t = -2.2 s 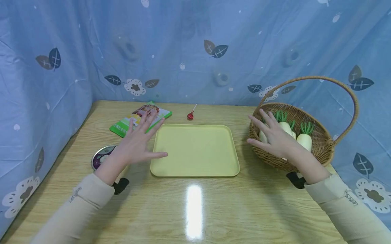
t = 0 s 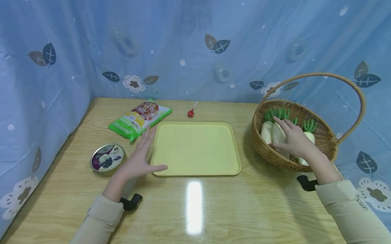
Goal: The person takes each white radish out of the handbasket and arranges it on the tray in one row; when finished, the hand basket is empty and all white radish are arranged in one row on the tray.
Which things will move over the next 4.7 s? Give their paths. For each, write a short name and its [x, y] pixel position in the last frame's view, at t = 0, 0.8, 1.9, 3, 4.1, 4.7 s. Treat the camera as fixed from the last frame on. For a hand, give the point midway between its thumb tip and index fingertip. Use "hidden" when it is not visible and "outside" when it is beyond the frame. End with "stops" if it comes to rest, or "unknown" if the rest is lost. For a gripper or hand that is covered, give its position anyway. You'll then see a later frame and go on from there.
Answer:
white radish with green leaves: [279, 138] [279, 138] [281, 138] [286, 134] [271, 140] [261, 143]
left hand: [161, 148] [162, 150] [163, 156] unknown
right hand: [273, 131] [274, 135] [277, 133] [285, 121] [269, 126] [258, 131]

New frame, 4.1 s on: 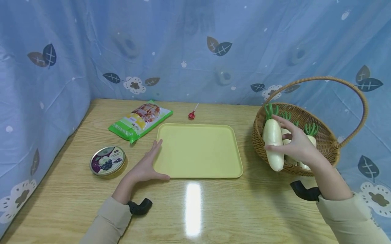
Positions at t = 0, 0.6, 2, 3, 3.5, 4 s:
white radish with green leaves: [274, 143] [264, 147] [227, 147] [206, 150] [197, 153] [189, 155]
right hand: [272, 130] [260, 134] [223, 137] [202, 141] [193, 145] [185, 147]

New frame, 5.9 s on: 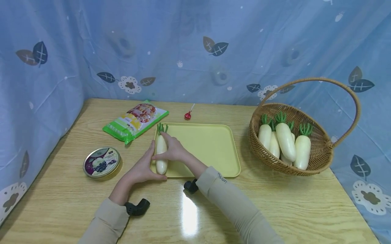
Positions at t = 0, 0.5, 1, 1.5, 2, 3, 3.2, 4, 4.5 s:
right hand: [157, 144] [156, 144] [158, 144] [165, 144] [176, 142] [213, 139] [219, 138] [255, 129] [274, 122]

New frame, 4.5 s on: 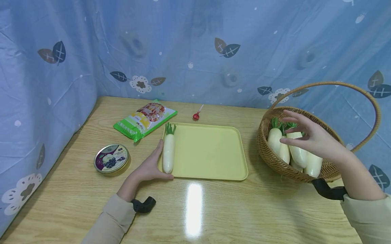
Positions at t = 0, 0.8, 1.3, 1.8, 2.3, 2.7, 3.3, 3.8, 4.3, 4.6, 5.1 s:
white radish with green leaves: [297, 148] [297, 148] [297, 148] [297, 148] [297, 148] [299, 147] [298, 147] [299, 144] [299, 139] [302, 138] [301, 135]
right hand: [284, 126] [292, 117] [291, 117] [295, 122] [295, 128] [293, 135] [292, 138] [293, 135] [295, 129] [301, 127] [300, 122]

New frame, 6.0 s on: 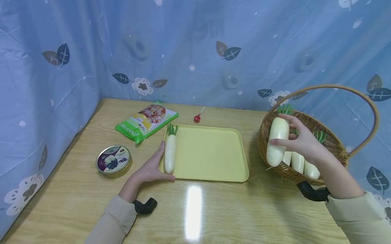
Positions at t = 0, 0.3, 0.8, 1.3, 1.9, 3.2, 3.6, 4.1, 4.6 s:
white radish with green leaves: [277, 141] [269, 146] [250, 150] [236, 153] [222, 156] [197, 157] [194, 158] [189, 157] [184, 157]
right hand: [277, 127] [269, 131] [248, 136] [233, 141] [219, 145] [194, 148] [190, 149] [185, 147] [179, 147]

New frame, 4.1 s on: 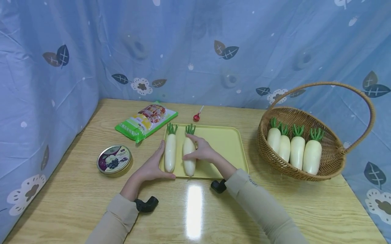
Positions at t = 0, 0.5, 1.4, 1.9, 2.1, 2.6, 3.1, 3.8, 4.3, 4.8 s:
right hand: [184, 146] [179, 146] [176, 146] [177, 145] [179, 145] [187, 144] [198, 140] [217, 133] [237, 127] [260, 125]

